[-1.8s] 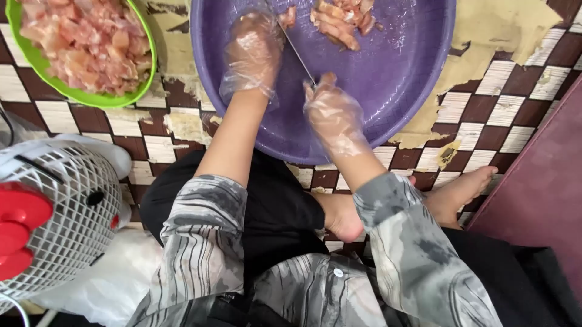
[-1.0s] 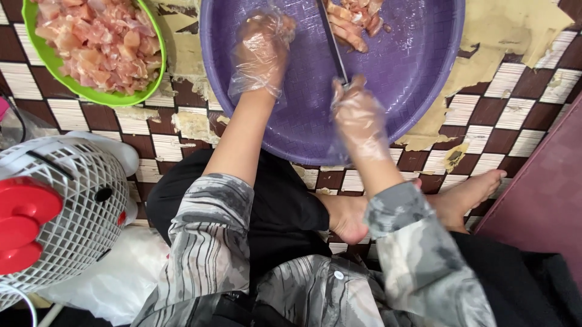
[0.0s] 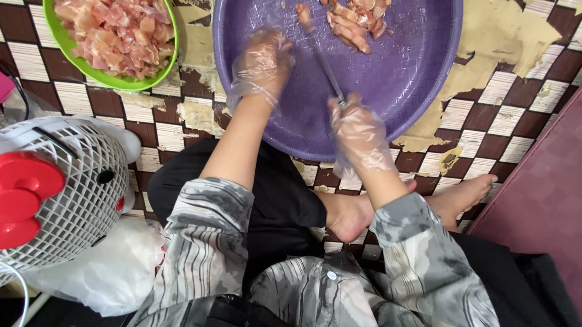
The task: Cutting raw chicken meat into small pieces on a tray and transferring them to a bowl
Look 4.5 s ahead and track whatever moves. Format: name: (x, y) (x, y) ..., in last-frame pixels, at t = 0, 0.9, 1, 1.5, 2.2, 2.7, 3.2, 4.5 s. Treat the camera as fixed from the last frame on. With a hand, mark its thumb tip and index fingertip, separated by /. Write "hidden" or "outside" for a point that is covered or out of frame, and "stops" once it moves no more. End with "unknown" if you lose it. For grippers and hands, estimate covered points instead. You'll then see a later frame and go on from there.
kitchen knife: (327, 71) (312, 77) (311, 76) (308, 66) (321, 60) (348, 54) (350, 66) (412, 56)
handful of raw chicken pieces: (282, 42) (284, 35) (284, 35) (287, 32) (291, 23) (287, 31) (307, 5) (290, 13)
left hand: (282, 44)/(281, 35) (271, 34)/(269, 21) (262, 30)/(267, 22) (283, 37)/(280, 24) (279, 33)/(277, 27) (264, 38)/(268, 22) (288, 15)/outside (307, 14)/(302, 11)
right hand: (334, 112)/(341, 98) (334, 122)/(332, 101) (323, 120)/(334, 97) (328, 122)/(326, 92) (330, 100)/(355, 85) (342, 88)/(362, 89) (351, 112)/(369, 96) (404, 94)/(421, 94)

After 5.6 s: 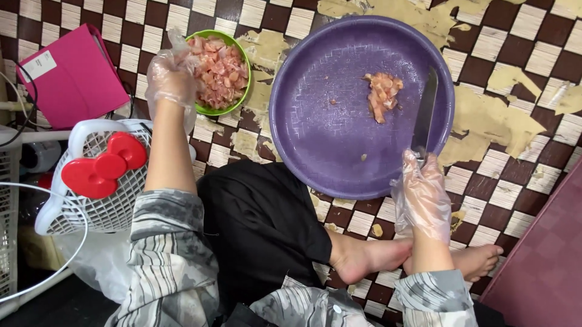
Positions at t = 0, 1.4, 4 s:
kitchen knife: (424, 120) (428, 119) (361, 105)
bunch of raw chicken strips: (377, 100) (377, 100) (334, 100)
left hand: (184, 71)/(194, 61) (348, 84)/(353, 67) (329, 99)/(334, 79)
right hand: (410, 151)/(416, 150) (416, 151)/(422, 150) (355, 131)/(365, 137)

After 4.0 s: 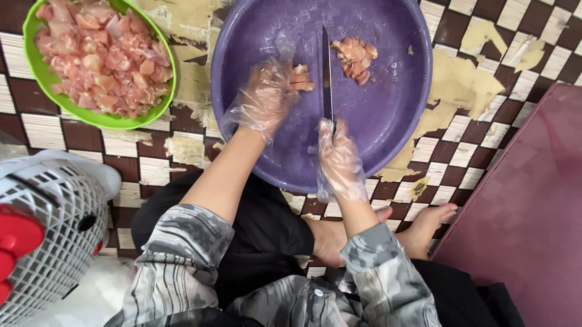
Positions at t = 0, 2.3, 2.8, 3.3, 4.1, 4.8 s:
kitchen knife: (327, 86) (311, 88) (322, 85) (320, 103) (309, 85) (318, 102)
bunch of raw chicken strips: (293, 79) (297, 61) (303, 67) stops
left hand: (288, 81)/(291, 53) (285, 70)/(292, 55) (281, 83)/(283, 59) (294, 65)/(289, 61) (299, 74)/(288, 66) (269, 63)/(278, 53)
right hand: (326, 123)/(334, 122) (326, 125)/(319, 117) (318, 117)/(332, 114) (320, 139)/(334, 132) (323, 131)/(315, 115) (330, 140)/(327, 128)

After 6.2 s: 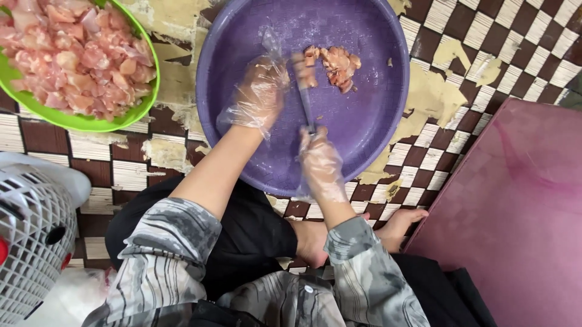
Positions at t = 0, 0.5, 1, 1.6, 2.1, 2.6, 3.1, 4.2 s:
kitchen knife: (305, 102) (296, 106) (296, 105) (300, 97) (304, 110) (310, 92) (360, 110) (395, 132)
bunch of raw chicken strips: (289, 69) (276, 65) (277, 68) (286, 68) (293, 76) (286, 72) (313, 64) (298, 101)
left hand: (280, 79)/(270, 59) (241, 59)/(251, 41) (271, 73)/(265, 65) (280, 71)/(273, 59) (283, 71)/(284, 60) (273, 76)/(268, 82) (323, 88)/(299, 30) (303, 67)/(311, 78)
right hand: (306, 140)/(319, 128) (300, 149)/(318, 132) (304, 147)/(318, 134) (303, 130)/(314, 135) (303, 138)/(322, 132) (325, 127)/(320, 129) (357, 150)/(352, 139) (378, 175)/(377, 164)

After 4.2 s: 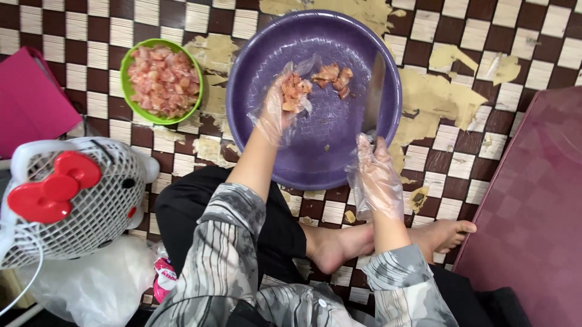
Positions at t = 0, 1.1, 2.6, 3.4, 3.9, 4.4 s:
kitchen knife: (373, 104) (377, 113) (371, 115) (374, 112) (389, 111) (355, 117)
bunch of raw chicken strips: (294, 92) (123, 81) hidden hidden hidden hidden
small clump of raw chicken: (328, 74) (328, 74) (328, 74) (328, 74) (331, 72) (292, 90)
left hand: (294, 65)/(301, 72) (105, 52)/(121, 59) (93, 38)/(130, 59) (215, 55)/(219, 39) (337, 78)/(341, 73) (294, 98)/(291, 84)
right hand: (360, 141)/(369, 143) (367, 146)/(377, 146) (363, 146)/(370, 152) (362, 144)/(379, 143) (377, 143)/(377, 142) (354, 145)/(362, 149)

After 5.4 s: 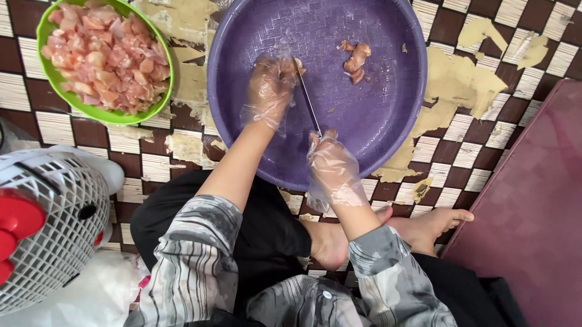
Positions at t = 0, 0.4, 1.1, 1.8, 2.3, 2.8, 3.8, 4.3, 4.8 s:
kitchen knife: (308, 104) (307, 97) (324, 94) (307, 105) (306, 97) (308, 99) (310, 94) (335, 90) (328, 98)
left hand: (287, 70)/(284, 64) (286, 68)/(280, 64) (284, 65)/(272, 52) (276, 81)/(284, 74) (285, 79)/(278, 69) (283, 78)/(284, 80) (280, 75)/(287, 62) (284, 59)/(280, 55) (288, 71)/(291, 54)
right hand: (319, 142)/(305, 147) (319, 143)/(327, 128) (320, 132)/(328, 125) (315, 145)/(326, 133) (307, 133)/(330, 122) (312, 138)/(323, 125) (325, 134)/(327, 117) (335, 122)/(345, 124) (335, 131)/(344, 126)

